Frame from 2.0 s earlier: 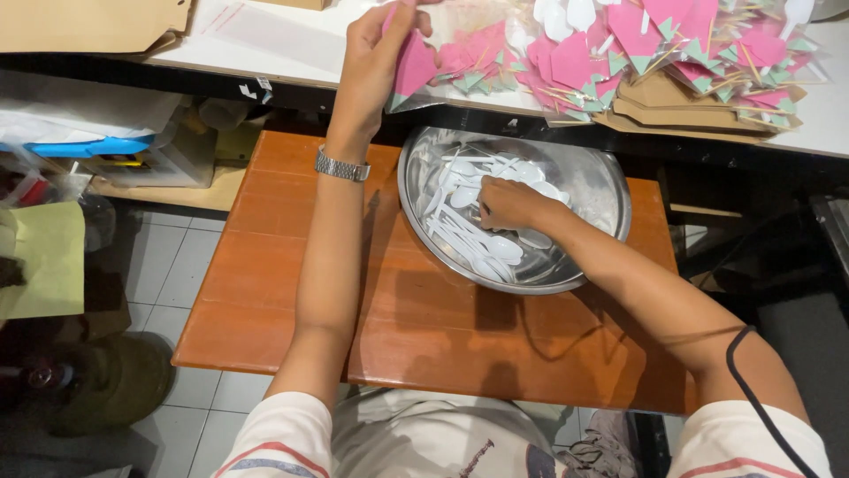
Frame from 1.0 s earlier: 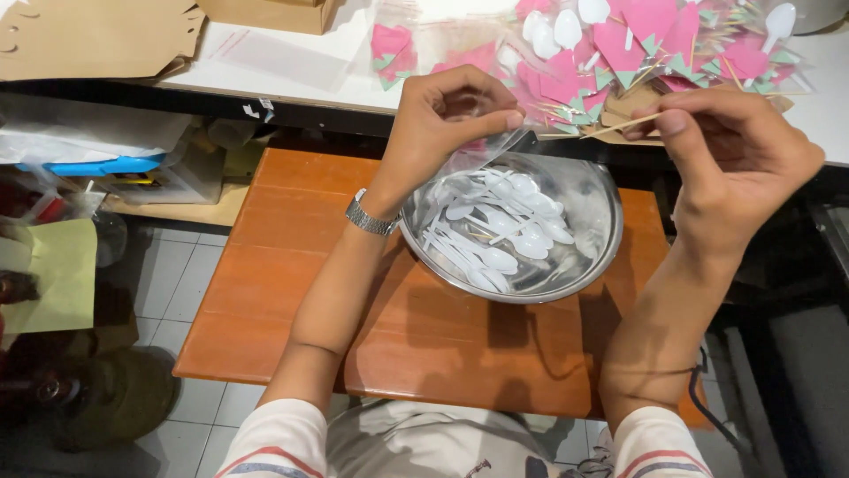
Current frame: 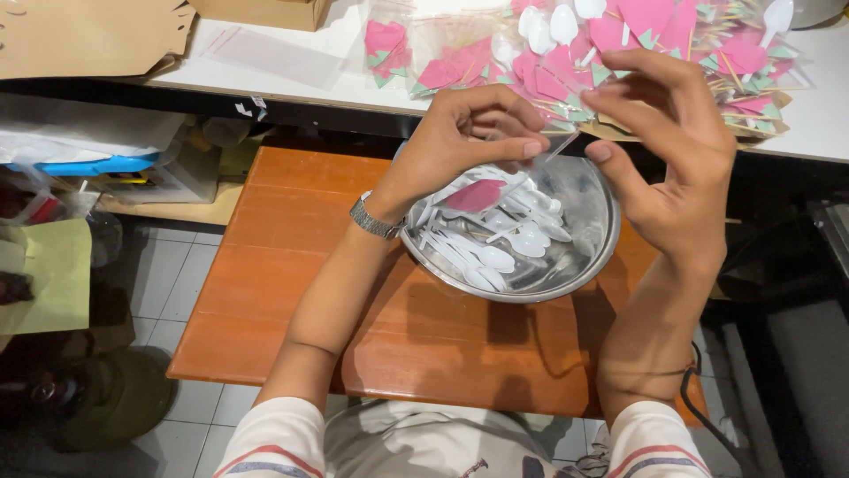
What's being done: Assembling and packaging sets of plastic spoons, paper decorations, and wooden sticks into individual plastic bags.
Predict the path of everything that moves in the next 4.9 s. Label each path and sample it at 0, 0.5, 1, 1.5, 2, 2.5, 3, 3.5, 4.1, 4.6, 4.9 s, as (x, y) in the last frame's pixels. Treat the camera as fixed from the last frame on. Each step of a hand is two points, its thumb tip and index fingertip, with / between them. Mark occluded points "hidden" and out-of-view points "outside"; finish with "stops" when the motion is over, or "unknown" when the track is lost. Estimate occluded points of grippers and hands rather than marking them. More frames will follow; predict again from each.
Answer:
clear plastic bag with pink paper decoration: (488, 186) (431, 71) (450, 64) (450, 64) hidden hidden hidden hidden hidden hidden hidden
clear plastic bag with pink paper decoration: (385, 39) (384, 37) (384, 36) (340, 38) (438, 55) (434, 77) (514, 101) (516, 139) (530, 138) (506, 174) (502, 175)
thin wooden stick: (520, 175) (446, 85) hidden hidden hidden hidden hidden hidden hidden hidden hidden
thin wooden stick: hidden hidden hidden hidden hidden (518, 125) (660, 128) (663, 94) (585, 114) (542, 128) (556, 148)
left hand: (541, 149)/(538, 130) outside outside (434, 9)/(437, 3) (438, 29)/(441, 33) (467, 60)/(445, 71) (519, 83)/(539, 91) (542, 123)/(546, 116) (555, 140)/(546, 124) (547, 144)/(546, 123) (549, 154)/(552, 130)
right hand: (594, 135)/(585, 100) (596, 116)/(597, 116) (573, 128)/(576, 142) (490, 194)/(488, 196) (492, 229)/(494, 226) (518, 151)/(511, 122) (699, 107)/(707, 109) (708, 76)/(722, 80) (616, 89)/(621, 95) (561, 157)/(543, 113) (560, 144)/(564, 136)

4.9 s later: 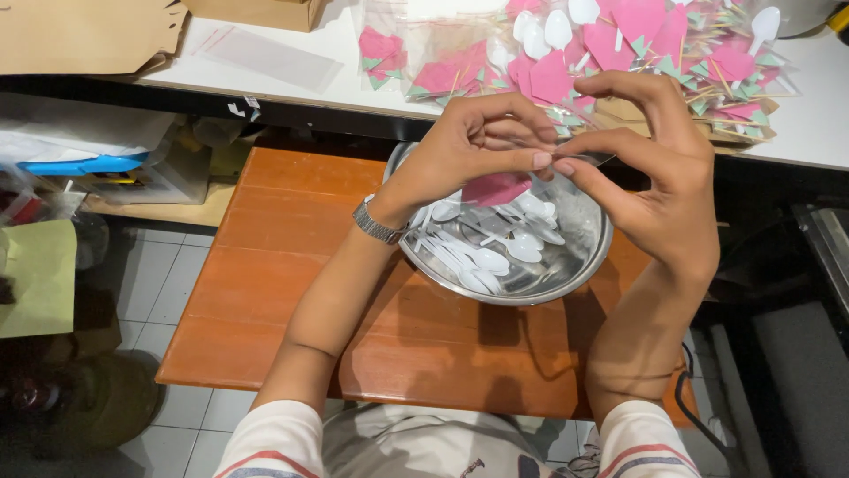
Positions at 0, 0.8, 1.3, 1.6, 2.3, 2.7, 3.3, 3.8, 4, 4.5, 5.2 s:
clear plastic bag with pink paper decoration: (501, 185) (504, 191) (513, 185) (508, 184) (502, 176) (496, 173) (507, 156) (499, 159) (498, 161) (496, 186) (488, 184)
thin wooden stick: (554, 157) (549, 158) (535, 162) (539, 162) (528, 171) (512, 177) (544, 126) (555, 173) (546, 173) (557, 161) (535, 172)
left hand: (547, 163)/(550, 139) (541, 164)/(550, 144) (522, 185)/(531, 171) (520, 179)/(530, 167) (523, 179)/(513, 173) (503, 182)/(501, 176) (512, 166)/(488, 156) (511, 178)/(520, 155) (507, 176)/(515, 157) (518, 188)/(527, 167) (525, 184)/(522, 185)
right hand: (559, 153)/(563, 146) (563, 141)/(564, 141) (598, 160)/(572, 158) (610, 146)/(572, 164) (561, 172)/(547, 179) (538, 197)/(530, 193) (575, 125)/(579, 128) (579, 164)/(578, 172) (569, 167)/(570, 173) (568, 139)/(563, 141) (555, 150)/(552, 157)

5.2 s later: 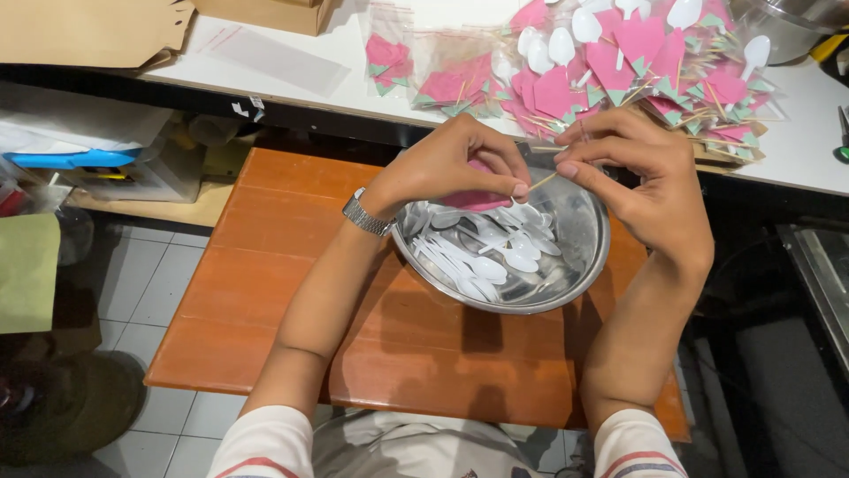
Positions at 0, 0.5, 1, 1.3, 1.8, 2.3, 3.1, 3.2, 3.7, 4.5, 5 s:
clear plastic bag with pink paper decoration: (494, 193) (498, 200) (497, 202) (488, 201) (431, 98) (421, 43) (429, 64) (429, 64) (429, 64) hidden hidden
clear plastic bag with pink paper decoration: hidden hidden hidden hidden hidden hidden (367, 45) (370, 44) (380, 71) (422, 114) (448, 145)
thin wooden stick: (541, 182) (531, 200) (533, 207) (522, 202) hidden hidden hidden hidden hidden hidden hidden
left hand: (531, 194)/(527, 194) (534, 199)/(535, 190) (539, 197)/(544, 191) (537, 179)/(549, 175) (446, 80)/(445, 73) outside (360, 0)/outside (356, 6)/outside (357, 44)/outside (428, 68)/(431, 43) (498, 103)/(496, 98)
right hand: (561, 162)/(558, 168) (550, 193)/(540, 192) (580, 182)/(549, 196) (549, 197)/(532, 189) (607, 116)/(607, 103) (628, 119)/(626, 114) (588, 141)/(587, 144) (584, 145)/(584, 149) (542, 240)/(524, 239) (534, 213)/(534, 219) (585, 151)/(595, 102)

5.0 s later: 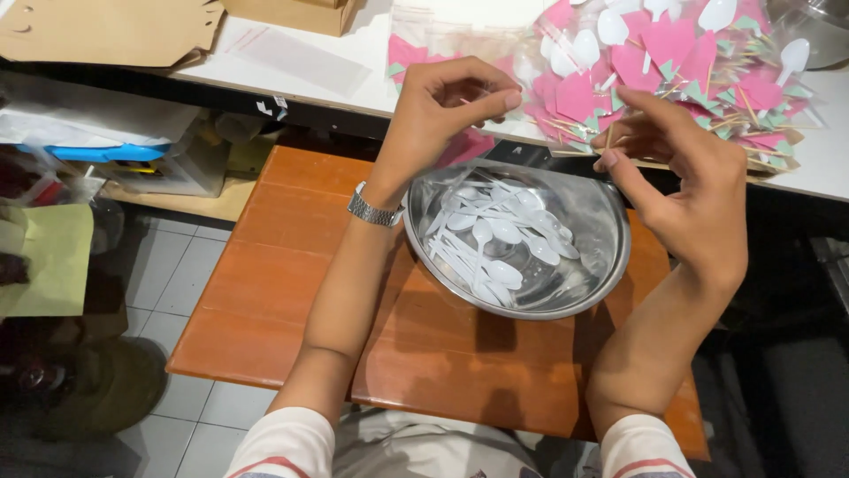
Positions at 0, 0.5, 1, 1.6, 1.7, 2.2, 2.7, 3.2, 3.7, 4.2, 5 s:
clear plastic bag with pink paper decoration: (467, 141) (509, 149) (510, 160) (491, 184) (490, 185) (487, 180) (509, 163) (500, 147) (488, 124) (432, 86) (447, 67)
thin wooden stick: (609, 141) (636, 124) (583, 137) (555, 168) (555, 170) (522, 173) (533, 138) (534, 116) (501, 94) (426, 51) hidden
left hand: (519, 98)/(517, 93) (547, 140)/(538, 137) (549, 152)/(542, 148) (549, 162)/(549, 161) (549, 164)/(550, 162) (542, 139)/(549, 143) (540, 114)/(537, 115) (539, 136)/(526, 134) (512, 112)/(496, 109) (448, 55)/(436, 45) (386, 32)/(358, 31)
right hand: (608, 149)/(621, 98) (661, 107)/(694, 111) (618, 123)/(617, 129) (586, 150)/(610, 146) (585, 154)/(610, 148) (610, 151)/(627, 134) (558, 129)/(566, 140) (542, 132)/(546, 138) (563, 122)/(562, 125) (659, 112)/(654, 116) (641, 124)/(633, 134)

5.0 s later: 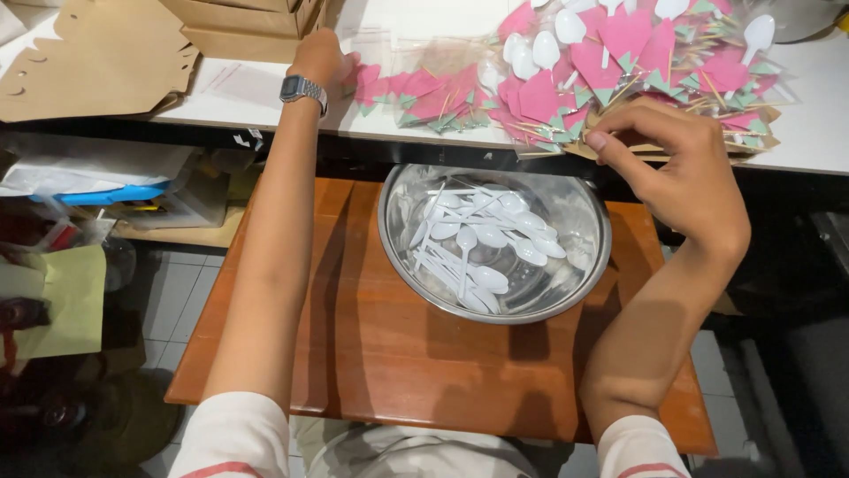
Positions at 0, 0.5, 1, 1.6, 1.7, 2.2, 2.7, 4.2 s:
clear plastic bag with pink paper decoration: (361, 80) (360, 64) (330, 27) (400, 122) (397, 114) (351, 101) (377, 132) (445, 155)
left hand: (362, 59)/(335, 62) (375, 82)/(344, 75) (312, 17)/(323, 33) (394, 100)/(392, 103) (397, 93)/(384, 96) (371, 79)/(344, 90) (402, 78)/(409, 84) (480, 152)/(461, 155)
right hand: (595, 132)/(589, 142) (591, 141)/(587, 149) (583, 147)/(582, 158) (504, 225)/(503, 235) (524, 225)/(518, 238) (512, 227)/(515, 231) (546, 236)/(542, 246) (595, 128)/(603, 118)

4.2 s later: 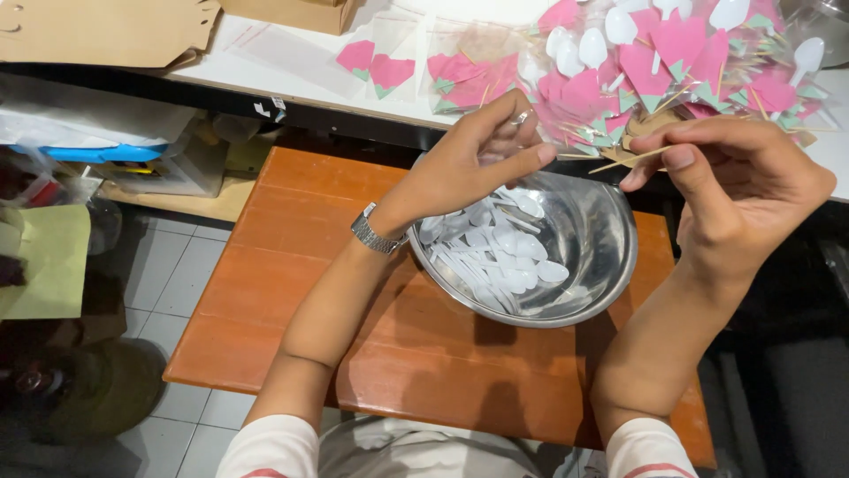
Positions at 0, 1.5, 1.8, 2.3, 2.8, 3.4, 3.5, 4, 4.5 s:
clear plastic bag with pink paper decoration: (511, 149) (501, 198) (499, 199) (497, 203) (498, 217) (510, 199) (511, 203) (511, 184) (514, 150)
thin wooden stick: (629, 159) (581, 165) (581, 169) (576, 187) (587, 201) (601, 181) (579, 198) (569, 189) (554, 157)
left hand: (550, 150)/(525, 150) (548, 181)/(557, 137) (544, 184)/(553, 148) (541, 182)/(557, 146) (548, 191)/(571, 159) (537, 212)/(536, 207) (539, 218)/(521, 205) (537, 217)/(537, 207) (539, 189)/(548, 174)
right hand: (675, 136)/(683, 127) (611, 135)/(619, 137) (613, 140)/(618, 140) (584, 181)/(599, 158) (585, 207)/(608, 174) (610, 169)/(634, 161) (611, 166)/(629, 163) (624, 152)/(658, 102) (557, 122)/(686, 15)

